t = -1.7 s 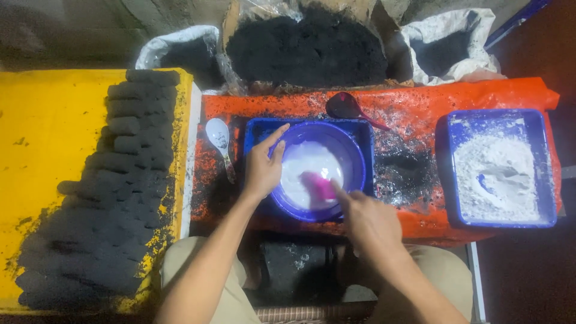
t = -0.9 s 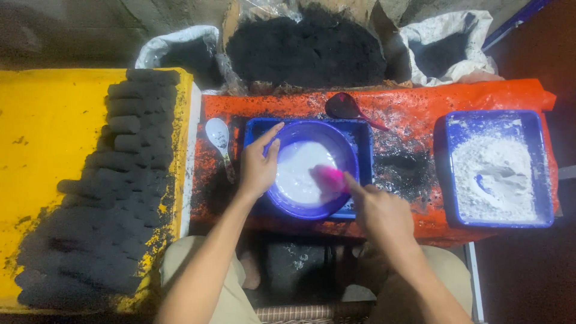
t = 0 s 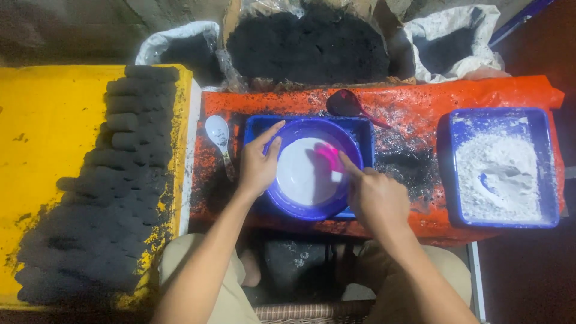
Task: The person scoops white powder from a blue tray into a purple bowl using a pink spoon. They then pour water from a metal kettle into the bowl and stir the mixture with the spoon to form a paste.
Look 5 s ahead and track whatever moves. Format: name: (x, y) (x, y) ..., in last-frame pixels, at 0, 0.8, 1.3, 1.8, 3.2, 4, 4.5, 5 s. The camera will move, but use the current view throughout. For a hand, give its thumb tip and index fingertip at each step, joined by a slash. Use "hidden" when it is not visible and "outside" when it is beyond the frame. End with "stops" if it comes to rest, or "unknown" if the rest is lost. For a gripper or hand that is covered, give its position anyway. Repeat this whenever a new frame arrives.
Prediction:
pink spoon: (335, 157) (330, 155) (345, 171) (302, 179) (303, 179) (313, 184) (317, 159) (343, 158)
right hand: (354, 186)/(341, 166) (348, 181)/(338, 164) (365, 199)/(356, 188) (326, 195)/(315, 190) (330, 194)/(316, 186) (338, 199)/(324, 189) (337, 182)/(327, 169) (361, 181)/(353, 173)

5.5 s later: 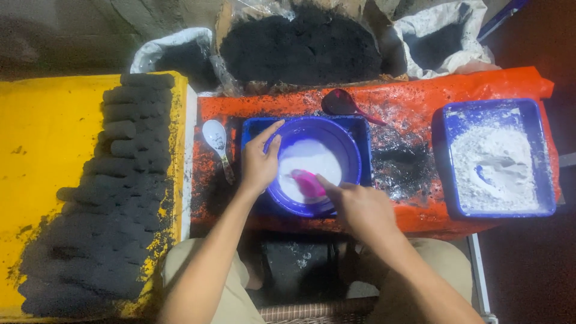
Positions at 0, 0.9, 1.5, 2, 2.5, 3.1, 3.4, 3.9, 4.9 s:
pink spoon: (311, 184) (332, 171) (317, 189) (309, 166) (334, 155) (341, 162) (309, 161) (337, 151) (300, 165)
right hand: (337, 197)/(322, 186) (356, 190)/(345, 186) (346, 206)/(331, 195) (335, 185)/(325, 182) (357, 179)/(345, 164) (364, 185)/(351, 172) (334, 181)/(319, 168) (358, 175)/(348, 159) (326, 182)/(315, 171)

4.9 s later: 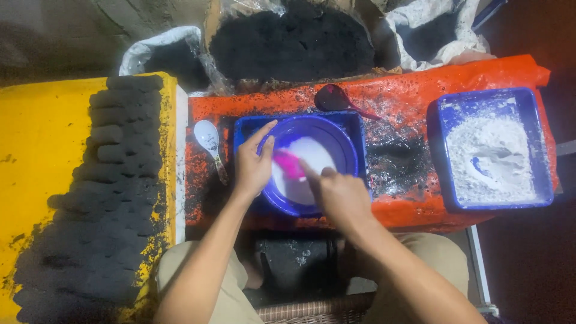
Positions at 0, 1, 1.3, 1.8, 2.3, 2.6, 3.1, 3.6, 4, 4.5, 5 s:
pink spoon: (292, 165) (316, 178) (320, 145) (331, 160) (308, 181) (329, 151) (324, 178) (298, 177) (327, 149) (330, 171) (300, 175)
right hand: (320, 182)/(308, 170) (338, 195)/(329, 188) (338, 167)/(334, 163) (348, 179)/(341, 173) (332, 192)/(325, 190) (346, 172)/(341, 164) (348, 195)/(338, 192) (326, 192)/(316, 188) (345, 172)/(338, 162) (351, 187)/(346, 190) (325, 187)/(321, 190)

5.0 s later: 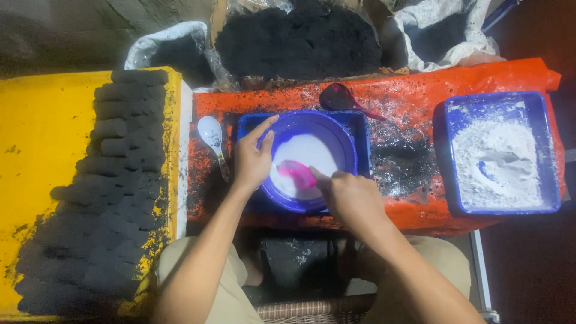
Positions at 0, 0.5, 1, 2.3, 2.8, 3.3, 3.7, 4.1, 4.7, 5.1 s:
pink spoon: (302, 175) (316, 149) (338, 155) (336, 163) (300, 179) (306, 156) (334, 167) (300, 167) (315, 153) (330, 164)
right hand: (327, 187)/(323, 190) (336, 174)/(336, 173) (357, 180)/(351, 171) (356, 180)/(351, 180) (323, 194)/(318, 193) (330, 174)/(327, 176) (355, 187)/(349, 190) (323, 187)/(322, 185) (337, 174)/(328, 159) (351, 187)/(340, 171)

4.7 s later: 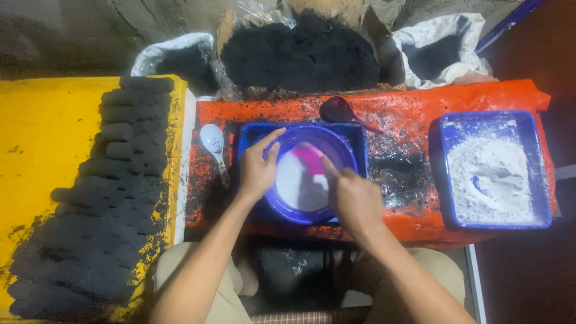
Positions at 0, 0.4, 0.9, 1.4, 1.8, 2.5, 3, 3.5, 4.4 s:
pink spoon: (314, 161) (329, 172) (299, 183) (310, 162) (328, 183) (321, 187) (302, 180) (331, 161) (309, 159)
right hand: (335, 183)/(327, 167) (349, 195)/(338, 180) (324, 197)/(315, 192) (330, 179)/(323, 174) (350, 196)/(343, 197) (348, 203)/(341, 203) (326, 193)/(326, 197) (349, 183)/(347, 183) (331, 179)/(326, 178)

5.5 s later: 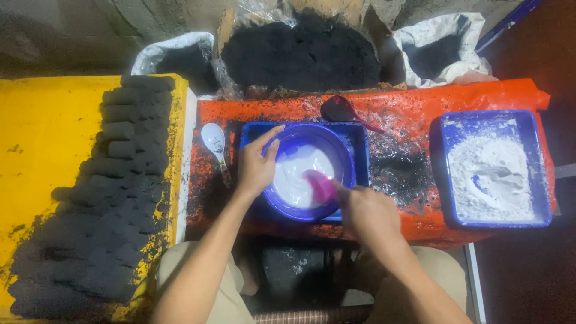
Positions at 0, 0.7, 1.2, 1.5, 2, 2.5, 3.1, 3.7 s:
pink spoon: (324, 186) (314, 192) (306, 168) (318, 191) (299, 173) (326, 154) (329, 171) (311, 183)
right hand: (345, 206)/(340, 207) (336, 211)/(330, 211) (327, 188)/(323, 190) (337, 207)/(329, 207) (324, 188)/(318, 191) (345, 180)/(334, 161) (348, 193)/(336, 173) (341, 199)/(321, 176)

